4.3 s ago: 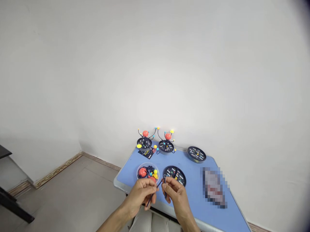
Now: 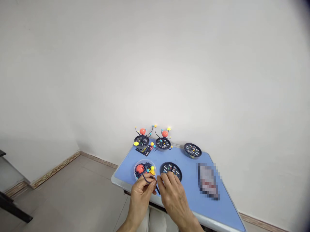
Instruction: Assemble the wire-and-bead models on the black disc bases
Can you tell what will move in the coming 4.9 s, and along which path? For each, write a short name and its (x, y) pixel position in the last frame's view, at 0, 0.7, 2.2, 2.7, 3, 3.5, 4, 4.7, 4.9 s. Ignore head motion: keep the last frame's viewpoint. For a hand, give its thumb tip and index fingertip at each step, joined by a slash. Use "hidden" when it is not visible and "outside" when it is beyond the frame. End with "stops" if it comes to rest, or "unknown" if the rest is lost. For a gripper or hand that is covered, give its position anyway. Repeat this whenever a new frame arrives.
curved black rod: (152, 182) (178, 189) (180, 194) (180, 195) (181, 197) (187, 198) (185, 198) (182, 197) (181, 196)
short black connector arm: (157, 188) (156, 183) (155, 189) (158, 192) (159, 194) (156, 191) (157, 192) (159, 194) (159, 194)
left hand: (157, 180)/(158, 184) (156, 179)/(151, 173) (151, 187)/(152, 184) (152, 190)/(155, 185) (153, 195)/(155, 190) (149, 189)/(150, 186) (149, 190)/(151, 188) (151, 193)/(152, 190) (152, 192)/(154, 190)
right hand: (161, 181)/(156, 182) (168, 187)/(167, 188) (173, 191)/(167, 191) (172, 194)/(168, 195) (174, 195)/(170, 197) (179, 194)/(174, 198) (177, 193)/(173, 198) (173, 192)/(171, 198) (173, 190)/(170, 196)

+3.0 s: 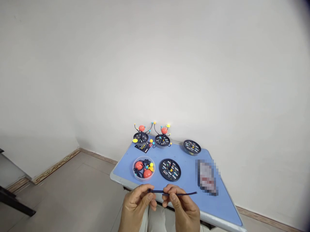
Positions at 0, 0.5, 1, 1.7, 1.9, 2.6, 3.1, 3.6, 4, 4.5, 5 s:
curved black rod: (180, 194) (186, 196) (184, 195) (181, 194) (179, 193) (182, 192) (180, 184) (191, 180) (198, 178) (201, 166) (195, 165)
short black connector arm: (157, 191) (155, 188) (155, 189) (157, 191) (158, 191) (161, 191) (162, 184) (173, 179) (177, 173) (177, 162) (174, 160)
left hand: (151, 192)/(153, 187) (147, 186)/(149, 184) (147, 187)/(149, 185) (149, 190)/(151, 188) (151, 189)/(153, 187) (154, 190)/(157, 193) (156, 182)/(157, 183) (169, 176)/(171, 180) (175, 172)/(177, 177) (172, 166)/(171, 163) (167, 162)/(170, 158)
right hand: (172, 193)/(168, 194) (177, 192)/(173, 195) (176, 190)/(172, 195) (172, 190)/(169, 195) (171, 187)/(168, 193) (173, 188)/(172, 196) (175, 187)/(172, 186) (180, 190)/(170, 181) (180, 175)/(174, 176) (185, 163)/(179, 165) (180, 161)/(177, 164)

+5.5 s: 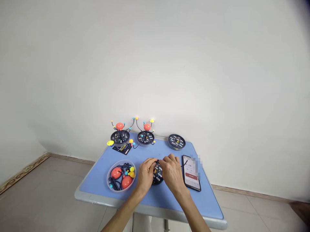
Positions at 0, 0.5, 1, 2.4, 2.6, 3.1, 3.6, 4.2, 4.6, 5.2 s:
curved black rod: (179, 166) (178, 168) (173, 165) (175, 163) (174, 164) stops
short black connector arm: (161, 162) (160, 164) (158, 166) (159, 166) (160, 167) stops
curved black rod: hidden hidden hidden hidden hidden hidden hidden (126, 168) (124, 171) (138, 162)
left hand: (154, 163)/(160, 160) (153, 165)/(159, 164) (150, 169)/(156, 170) (149, 172)/(155, 165) (149, 177)/(154, 167) (98, 193)/(105, 188) (98, 186)/(105, 180) (99, 176)/(104, 170) (117, 161)/(121, 160) (120, 170)/(127, 167)
right hand: (162, 163)/(159, 166) (162, 165)/(158, 166) (161, 168)/(158, 170) (165, 168)/(157, 168) (162, 164)/(158, 159) (123, 173)/(120, 180) (115, 178)/(113, 180) (125, 168)/(127, 174) (118, 177)/(122, 180) (133, 168)/(133, 173)

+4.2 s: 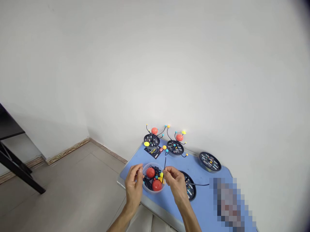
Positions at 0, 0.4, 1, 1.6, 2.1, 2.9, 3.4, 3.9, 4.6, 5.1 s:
curved black rod: (164, 170) (164, 172) (177, 169) (179, 170) (179, 169) (185, 171) (187, 172) (189, 174) (190, 175) (191, 176)
left hand: (142, 168)/(143, 165) (155, 161)/(157, 161) (154, 170)/(159, 169) (156, 161)/(158, 163) (155, 164)/(156, 168) (154, 166)/(157, 168) (149, 163)/(152, 165) (151, 165)/(154, 168) (150, 164)/(153, 169) (154, 165)/(156, 168)
right hand: (164, 170)/(164, 177) (160, 176)/(162, 180) (172, 173)/(172, 178) (175, 171)/(174, 176) (175, 170)/(175, 174) (180, 171)/(179, 174) (183, 172)/(181, 175) (184, 174)/(182, 177) (185, 176)/(184, 179) (186, 176)/(184, 180)

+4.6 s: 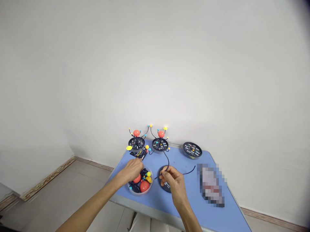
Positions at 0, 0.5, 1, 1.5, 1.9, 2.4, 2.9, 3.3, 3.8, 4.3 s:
curved black rod: (167, 168) (168, 168) (169, 169) (168, 169) (169, 171) (173, 184) (173, 198) (180, 212) (188, 224) (192, 222)
short black connector arm: hidden hidden hidden (142, 162) (145, 186) (162, 203) (161, 211) (160, 216) (155, 218) (161, 217)
left hand: (135, 168)/(139, 172) (140, 168)/(143, 171) (138, 166)/(142, 170) (138, 161)/(141, 164) (141, 185)/(146, 186) (156, 200)/(162, 199) (159, 206)/(162, 213) (158, 211)/(159, 219) (158, 215)/(160, 216) (158, 223)/(162, 208)
right hand: (163, 171)/(162, 174) (163, 170)/(163, 174) (164, 171)/(164, 175) (164, 169)/(164, 174) (165, 173)/(164, 177) (169, 189)/(168, 190) (171, 199)/(168, 200) (165, 214)/(163, 213) (175, 226)/(169, 225) (178, 219)/(173, 223)

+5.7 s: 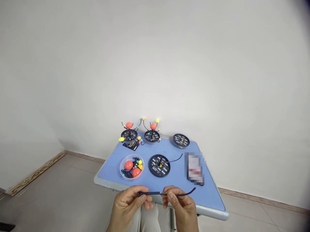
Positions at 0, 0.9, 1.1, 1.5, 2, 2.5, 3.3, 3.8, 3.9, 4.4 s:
curved black rod: (180, 195) (180, 195) (180, 196) (178, 195) (179, 190) (179, 185) (171, 142) (168, 142) (168, 142) (163, 146)
short black connector arm: (149, 193) (150, 193) (151, 194) (150, 194) (154, 191) (159, 190) (164, 154) (163, 154) (163, 154) (162, 158)
left hand: (146, 194)/(148, 191) (146, 193)/(148, 192) (148, 193)/(149, 192) (149, 193)/(150, 193) (153, 192)/(154, 189) (152, 191)/(156, 190) (161, 162)/(159, 152) (160, 158)/(163, 156) (160, 158)/(163, 157) (158, 162)/(162, 162)
right hand: (169, 192)/(165, 199) (168, 192)/(165, 198) (167, 193)/(165, 198) (165, 190)/(162, 196) (167, 188)/(165, 191) (168, 182)/(167, 187) (165, 148)/(168, 151) (162, 150)/(165, 153) (161, 149)/(164, 153) (160, 153)/(161, 153)

